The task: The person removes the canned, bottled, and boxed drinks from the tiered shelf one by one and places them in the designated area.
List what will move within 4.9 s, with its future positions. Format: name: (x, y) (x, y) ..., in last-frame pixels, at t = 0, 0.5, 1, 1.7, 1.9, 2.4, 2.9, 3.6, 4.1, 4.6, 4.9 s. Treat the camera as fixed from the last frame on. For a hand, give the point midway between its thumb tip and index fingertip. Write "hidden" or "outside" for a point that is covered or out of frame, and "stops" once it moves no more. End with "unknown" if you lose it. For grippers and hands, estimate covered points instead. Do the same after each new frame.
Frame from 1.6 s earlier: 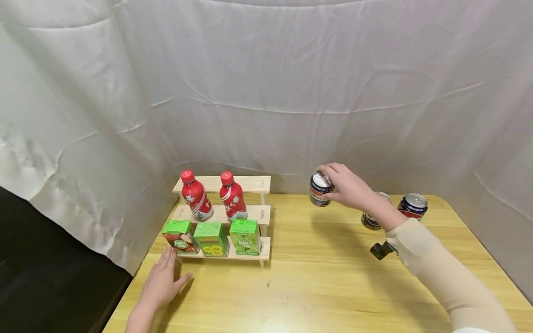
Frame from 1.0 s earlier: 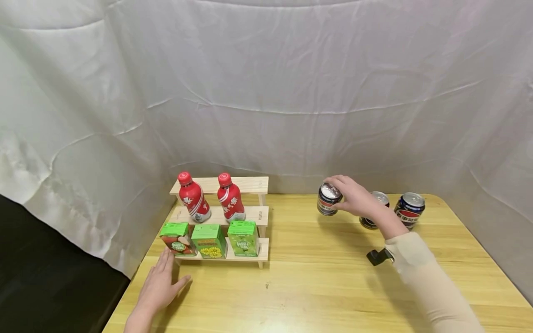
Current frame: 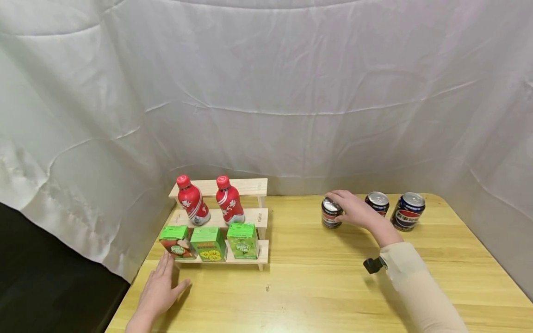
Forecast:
right hand: (331, 207) (334, 205) (333, 203) (332, 201) (329, 196) (314, 188) (292, 189) (266, 200) (245, 200) (232, 197) (227, 197)

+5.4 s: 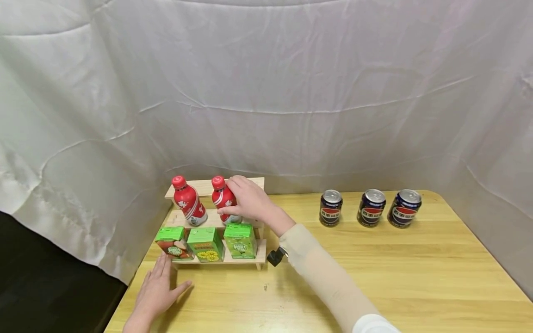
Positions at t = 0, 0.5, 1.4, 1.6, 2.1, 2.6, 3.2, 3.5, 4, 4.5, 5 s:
red drink bottle: (225, 201) (226, 202) (255, 198) (266, 201) (291, 214) (323, 223) (361, 229) (379, 230) (392, 231) (396, 232) (399, 229)
right hand: (223, 198) (223, 200) (254, 196) (264, 199) (289, 213) (322, 223) (359, 227) (377, 227) (392, 230) (397, 230) (400, 226)

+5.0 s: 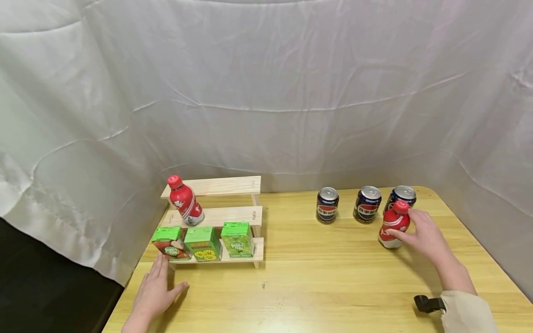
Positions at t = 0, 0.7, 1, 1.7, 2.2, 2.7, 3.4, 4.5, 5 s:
right hand: (396, 222) (401, 220) (406, 213) (373, 197) (327, 194) (282, 195) (226, 202) (182, 194) (181, 197)

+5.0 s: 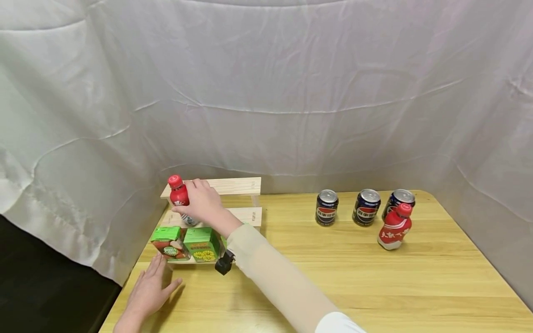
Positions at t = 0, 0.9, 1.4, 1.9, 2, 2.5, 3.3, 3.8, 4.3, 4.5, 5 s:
red drink bottle: (182, 199) (180, 202) (181, 203) (188, 203) (190, 202) (200, 200) (234, 196) (258, 199) (280, 208) (289, 212) (313, 219)
right hand: (181, 197) (179, 201) (180, 203) (188, 202) (189, 201) (198, 198) (232, 194) (256, 197) (278, 207) (287, 211) (310, 218)

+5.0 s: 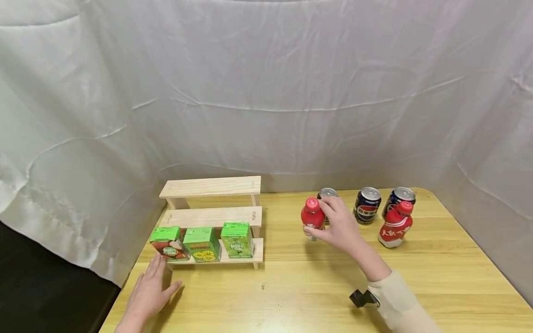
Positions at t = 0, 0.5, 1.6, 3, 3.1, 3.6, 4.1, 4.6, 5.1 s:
red drink bottle: (313, 218) (337, 221) (353, 227) (355, 223) stops
right hand: (311, 217) (336, 220) (353, 222) (358, 218) (359, 217) (356, 209) (326, 212) (289, 220) (257, 226)

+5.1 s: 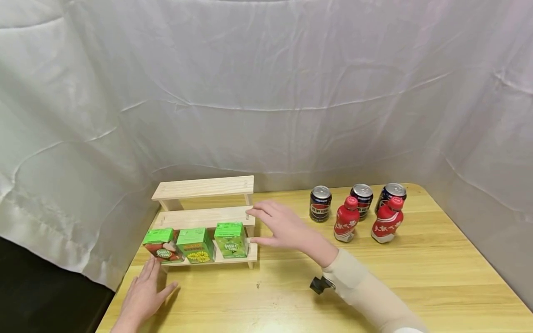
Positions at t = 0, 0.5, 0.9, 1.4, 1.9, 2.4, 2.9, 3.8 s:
light green juice box: (231, 240) (231, 240) (231, 240) (229, 242) (234, 244) (252, 246) (283, 250) (350, 251)
right hand: (250, 225) (233, 229) (230, 234) (230, 237) (234, 243) (252, 244) (282, 248) (348, 250)

